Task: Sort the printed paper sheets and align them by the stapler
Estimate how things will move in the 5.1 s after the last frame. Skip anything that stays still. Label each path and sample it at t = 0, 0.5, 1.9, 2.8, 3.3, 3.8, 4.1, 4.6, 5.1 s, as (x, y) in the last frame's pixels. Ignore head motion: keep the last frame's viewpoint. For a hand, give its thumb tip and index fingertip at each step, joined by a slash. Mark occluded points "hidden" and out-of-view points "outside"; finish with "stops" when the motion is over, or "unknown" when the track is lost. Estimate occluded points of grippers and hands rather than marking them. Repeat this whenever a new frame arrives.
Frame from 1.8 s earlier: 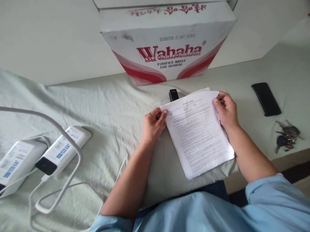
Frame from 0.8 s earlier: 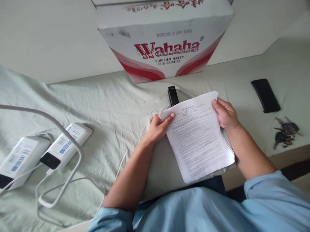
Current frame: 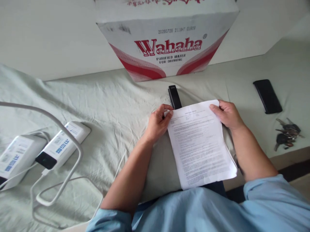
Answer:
stack of printed paper sheets: (201, 144) (202, 147) (205, 144) (206, 145) (206, 142) (194, 139) (197, 138) (193, 128) (192, 126)
left hand: (172, 112)/(172, 113) (171, 115)/(170, 118) (167, 114)/(171, 111) (163, 104)/(165, 101) (158, 99)/(168, 108) (168, 105)/(170, 118) (178, 113)/(167, 122) (166, 105)/(168, 105) (164, 104)/(170, 106)
right hand: (209, 106)/(207, 109) (206, 111)/(212, 115) (209, 105)/(213, 108) (220, 105)/(220, 106) (227, 107)/(228, 106) unknown

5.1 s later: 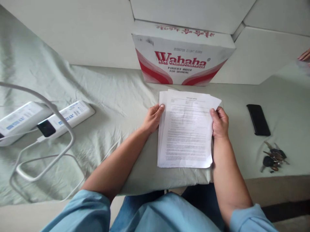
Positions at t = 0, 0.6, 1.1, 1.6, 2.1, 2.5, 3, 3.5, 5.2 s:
stack of printed paper sheets: (186, 130) (188, 131) (190, 129) (188, 131) (193, 140) (191, 138) (194, 141) (193, 140) (197, 153)
left hand: (166, 104)/(170, 108) (169, 107)/(169, 107) (174, 112)/(174, 111) (175, 111)/(176, 111) (178, 113)/(176, 115) (173, 111)/(173, 112) (170, 111)/(171, 112) (169, 111)/(171, 112) (175, 112)/(175, 117)
right hand: (210, 109)/(210, 110) (208, 110)/(210, 111) (209, 109)/(209, 107) (207, 115)/(208, 116) (212, 119)/(213, 123) (211, 120)/(213, 123) (215, 121)/(217, 124) (213, 120)/(215, 123) unknown

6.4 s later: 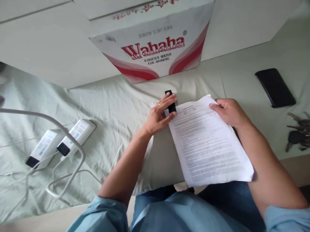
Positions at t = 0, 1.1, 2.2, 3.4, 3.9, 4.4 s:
stack of printed paper sheets: (208, 143) hidden (197, 122) (194, 127) (192, 126) (191, 129)
left hand: (176, 114)/(178, 101) (164, 106)/(166, 97) (157, 103)/(155, 117) (159, 106)/(159, 118) (157, 104)/(157, 117) (155, 105)/(157, 116)

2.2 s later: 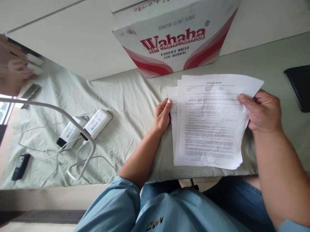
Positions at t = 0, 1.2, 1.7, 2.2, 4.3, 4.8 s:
stack of printed paper sheets: (211, 121) (207, 125) (205, 124) (203, 127) (201, 127) (200, 130)
left hand: (171, 99)/(167, 112) (174, 101)/(171, 114) (171, 99)/(169, 112) (169, 100)/(169, 111) (172, 100)/(175, 107) (174, 100)/(178, 106)
right hand: (235, 97)/(240, 93) (228, 99)/(229, 99) (233, 96)/(238, 95) (230, 99)/(234, 100) (225, 101)/(235, 115) (227, 103)/(225, 110)

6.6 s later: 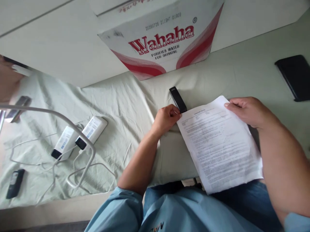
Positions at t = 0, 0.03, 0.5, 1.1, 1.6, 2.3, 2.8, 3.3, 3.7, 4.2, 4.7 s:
stack of printed paper sheets: (219, 146) (219, 146) (218, 142) (216, 138) (218, 138) (211, 141) (200, 127) (200, 122) (197, 123) stops
left hand: (181, 116)/(178, 116) (180, 115)/(178, 114) (179, 113)/(176, 111) (174, 109)/(176, 107) (184, 111)/(187, 106) (160, 101)/(170, 111) (175, 107)/(166, 112) (163, 102)/(165, 111) (164, 103)/(169, 108) stops
right hand: (222, 105)/(238, 112) (222, 105)/(238, 112) (225, 103)/(236, 110) (227, 100)/(234, 107) (227, 100)/(234, 107) (225, 111)/(224, 108) (221, 108)/(220, 100) (229, 99)/(234, 97) (222, 101)/(230, 100) (221, 101)/(228, 100) (220, 101)/(226, 99)

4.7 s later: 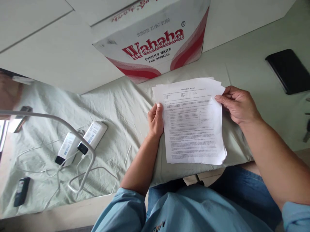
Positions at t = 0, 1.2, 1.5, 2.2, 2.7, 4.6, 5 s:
stack of printed paper sheets: (192, 121) (192, 122) (191, 122) (191, 123) (191, 124) (191, 132) (190, 133)
left hand: (159, 103)/(166, 106) (158, 103)/(165, 107) (158, 103)/(166, 108) (162, 105)/(167, 113) (161, 103)/(167, 111) (171, 107)/(171, 114) (170, 107)/(171, 114)
right hand: (213, 97)/(219, 96) (213, 95)/(220, 94) (212, 95)/(218, 94) (216, 90)/(216, 89) (212, 95)/(217, 99) (213, 98)/(218, 108) (214, 98)/(222, 107)

